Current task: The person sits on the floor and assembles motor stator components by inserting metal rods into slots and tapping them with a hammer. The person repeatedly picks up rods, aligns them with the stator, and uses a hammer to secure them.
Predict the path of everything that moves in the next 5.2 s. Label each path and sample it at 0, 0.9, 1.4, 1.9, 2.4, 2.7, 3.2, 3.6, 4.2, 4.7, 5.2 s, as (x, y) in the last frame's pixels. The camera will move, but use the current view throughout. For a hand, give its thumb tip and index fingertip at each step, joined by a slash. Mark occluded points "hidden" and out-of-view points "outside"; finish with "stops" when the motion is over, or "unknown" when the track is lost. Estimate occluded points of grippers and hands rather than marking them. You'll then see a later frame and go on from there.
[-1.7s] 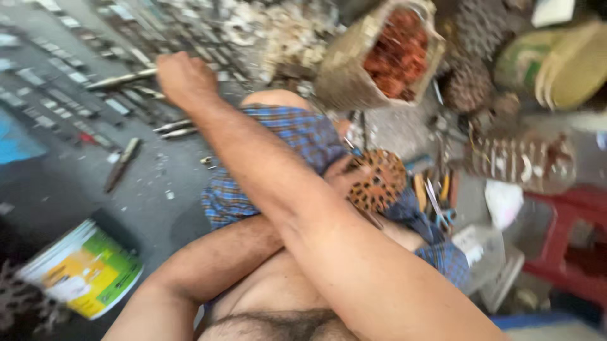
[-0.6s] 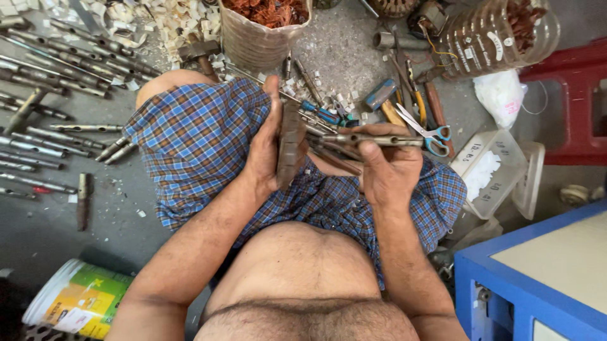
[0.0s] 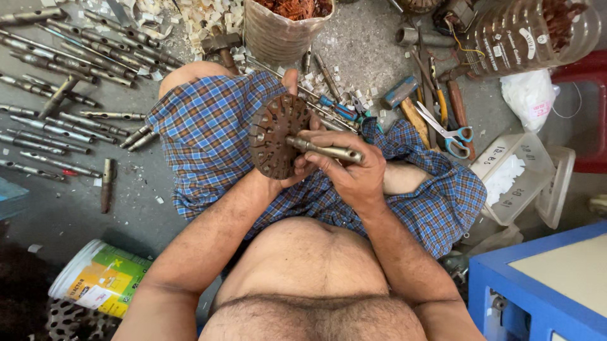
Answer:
round slotted rusty stator core: (279, 135) (294, 125) (318, 131) (318, 126) (318, 120) (325, 107) (328, 99) (331, 105) (335, 104) (326, 119) (329, 119)
steel shaft with holes: (324, 150) (354, 118) (123, 52) hidden hidden hidden hidden hidden hidden hidden hidden
steel shaft with holes: (112, 116) (112, 116) (112, 116) (112, 116) (96, 104) outside (363, 90) (357, 108) (357, 94) outside outside
left hand: (284, 80)/(308, 131) (292, 98)/(318, 115) (306, 95)/(327, 116) (310, 96)/(332, 110) (328, 119)/(323, 110) (329, 127)/(323, 103) (334, 125)/(327, 103) (337, 130)/(332, 111) (340, 124)/(334, 107) (336, 115)/(335, 105) (335, 118)/(333, 107)
right hand: (312, 152)/(317, 137) (343, 119)/(361, 99) (141, 57)/(131, 47) (113, 114)/(112, 101) (116, 96)/(108, 90) (139, 28)/(124, 1) (360, 102)/(373, 83) (349, 113)/(355, 98) (343, 99)/(357, 77) (156, 10)/outside (138, 4)/outside

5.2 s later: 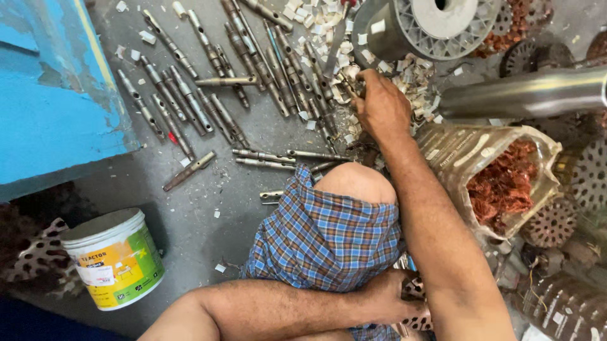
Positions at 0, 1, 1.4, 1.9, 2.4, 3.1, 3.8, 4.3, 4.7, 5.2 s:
round slotted rusty stator core: (415, 301) (417, 287) (441, 290) (446, 311) (450, 309) (442, 302) (424, 322) outside outside outside
steel shaft with holes: (350, 87) hidden hidden hidden hidden (375, 155) hidden hidden hidden hidden
steel shaft with holes: hidden (305, 88) (541, 298) outside outside outside hidden hidden hidden hidden
slim dull steel shaft: (431, 230) (431, 230) (431, 230) (431, 230) (431, 230) (431, 230) (431, 230) (431, 230) (431, 230) (464, 284)
left hand: (426, 312)/(424, 291) (423, 297)/(420, 274) (434, 307)/(430, 275) (440, 332)/(446, 307) (440, 332)/(445, 310) (437, 322)/(438, 286) outside/(444, 321) outside/(439, 334) outside outside/(435, 329)
right hand: (354, 98)/(361, 77) (314, 103)/(327, 93) (543, 316)/(573, 307) outside outside outside (428, 212)/(438, 180) (508, 336)/(513, 327) (445, 265)/(451, 255) (479, 305)/(489, 297)

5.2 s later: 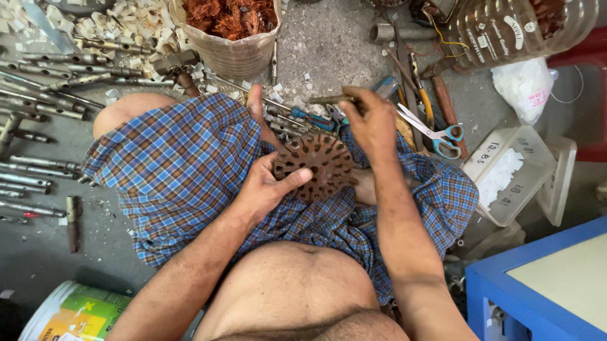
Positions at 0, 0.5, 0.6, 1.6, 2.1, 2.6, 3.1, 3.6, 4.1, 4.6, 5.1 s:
round slotted rusty stator core: (314, 168) (265, 174) (241, 189) (252, 199) (259, 185) (237, 186) (211, 168) (213, 167) (221, 174) (242, 175) (260, 171)
slim dull steel shaft: (334, 99) (318, 189) (295, 203) (263, 214) (264, 194) (267, 191) (330, 134) (299, 55) (296, 66) stops
shiny steel shaft with holes: (274, 62) (274, 62) (274, 62) (274, 62) (274, 62) (274, 62) (274, 62) (274, 62) (310, 110) (285, 201) (260, 181)
left hand: (305, 175)/(308, 158) (237, 148)/(244, 107) (240, 147)/(272, 157) (244, 161)/(288, 188) (275, 167)/(264, 135) (226, 154)/(246, 118) (221, 150)/(247, 144) (233, 158)/(253, 163) (230, 157)/(255, 170) (254, 161)/(270, 167) (266, 164)/(278, 169)
right hand: (342, 104)/(345, 89) (338, 200)/(346, 184) (321, 214)/(328, 199) (277, 231)/(272, 221) (279, 210)/(286, 201) (291, 208)/(299, 198) (335, 149)/(348, 144) (269, 94)/(283, 81) (329, 121)/(334, 103) (321, 208)/(325, 193) (288, 195)/(292, 178)

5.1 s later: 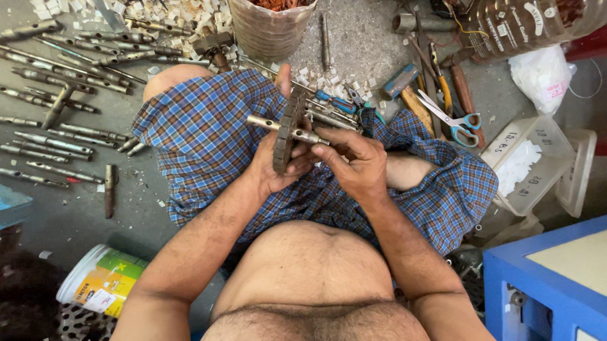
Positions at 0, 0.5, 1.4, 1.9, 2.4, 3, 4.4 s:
round slotted rusty stator core: (289, 130) (288, 129) (315, 127) (335, 116) (335, 115) (309, 129) (146, 205)
shiny steel shaft with holes: (292, 132) (292, 132) (349, 54) (343, 50) stops
left hand: (295, 123)/(307, 128) (298, 117)/(311, 125) (292, 106)/(314, 108) (302, 107)/(313, 110) (318, 130)/(320, 103) (305, 147)/(292, 110) (129, 206)/(137, 203)
right hand: (318, 148)/(322, 131) (312, 146)/(315, 128) (358, 69)/(365, 60) (374, 99)/(368, 88) (364, 109)/(369, 88) (347, 133)/(351, 101) (128, 148)/(140, 146)

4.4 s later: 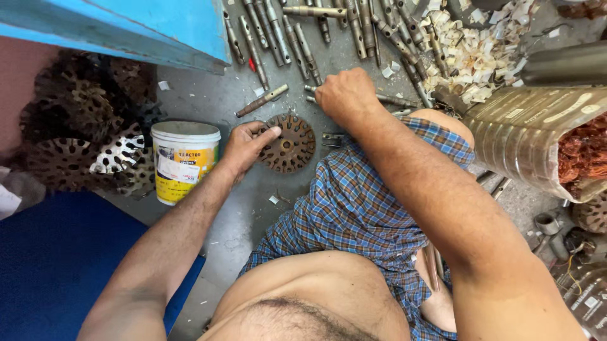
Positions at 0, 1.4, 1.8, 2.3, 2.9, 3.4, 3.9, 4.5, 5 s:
round slotted rusty stator core: (286, 143) (350, 168) (358, 175) (308, 155) (283, 123) (281, 97) stops
steel shaft with holes: (315, 90) (365, 172) (366, 176) (380, 103) (334, 47) (370, 65) stops
long dark steel shaft: hidden hidden hidden hidden hidden hidden (269, 8) outside (316, 25)
left hand: (278, 131)/(280, 132) (349, 169)/(343, 154) (361, 176)/(353, 162) (290, 147)/(297, 147) (275, 120)/(271, 113) (267, 100)/(267, 91) (272, 100)/(265, 87) (272, 99)/(270, 90) (265, 96)/(269, 93)
right hand: (330, 96)/(335, 102) (385, 199)/(387, 182) (375, 198)/(379, 181) (392, 116)/(383, 110) (346, 88)/(346, 64) (312, 51)/(297, 29) (281, 32)/(281, 24) (276, 17)/(276, 12) (315, 21)/outside

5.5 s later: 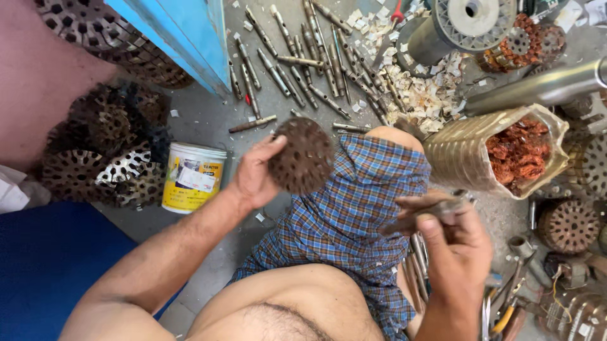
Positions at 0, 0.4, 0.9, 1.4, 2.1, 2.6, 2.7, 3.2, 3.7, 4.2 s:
round slotted rusty stator core: (302, 155) (347, 207) (371, 229) (373, 233) (421, 258) (458, 316) (463, 327) outside outside outside
long dark steel shaft: (427, 214) (414, 248) (383, 239) (382, 238) (430, 253) (456, 300) (461, 311) outside outside outside
short grey metal pipe: (527, 259) (527, 259) (527, 259) (527, 259) (527, 259) (527, 259) (527, 259) (527, 259) (511, 255) (496, 212)
left hand: (279, 138)/(299, 135) (359, 180)/(368, 209) (393, 230)/(397, 227) (392, 199)/(394, 234) (451, 228)/(459, 244) (459, 286)/(451, 313) (463, 297)/(462, 321) (536, 268)/(534, 261) (506, 259)/(514, 253) (519, 254)/(516, 244)
right hand: (417, 216)/(425, 195) (423, 262)/(449, 257) (390, 264)/(413, 245) (388, 262)/(405, 254) (438, 282)/(451, 277) outside/(519, 329) outside/(527, 340) outside outside outside

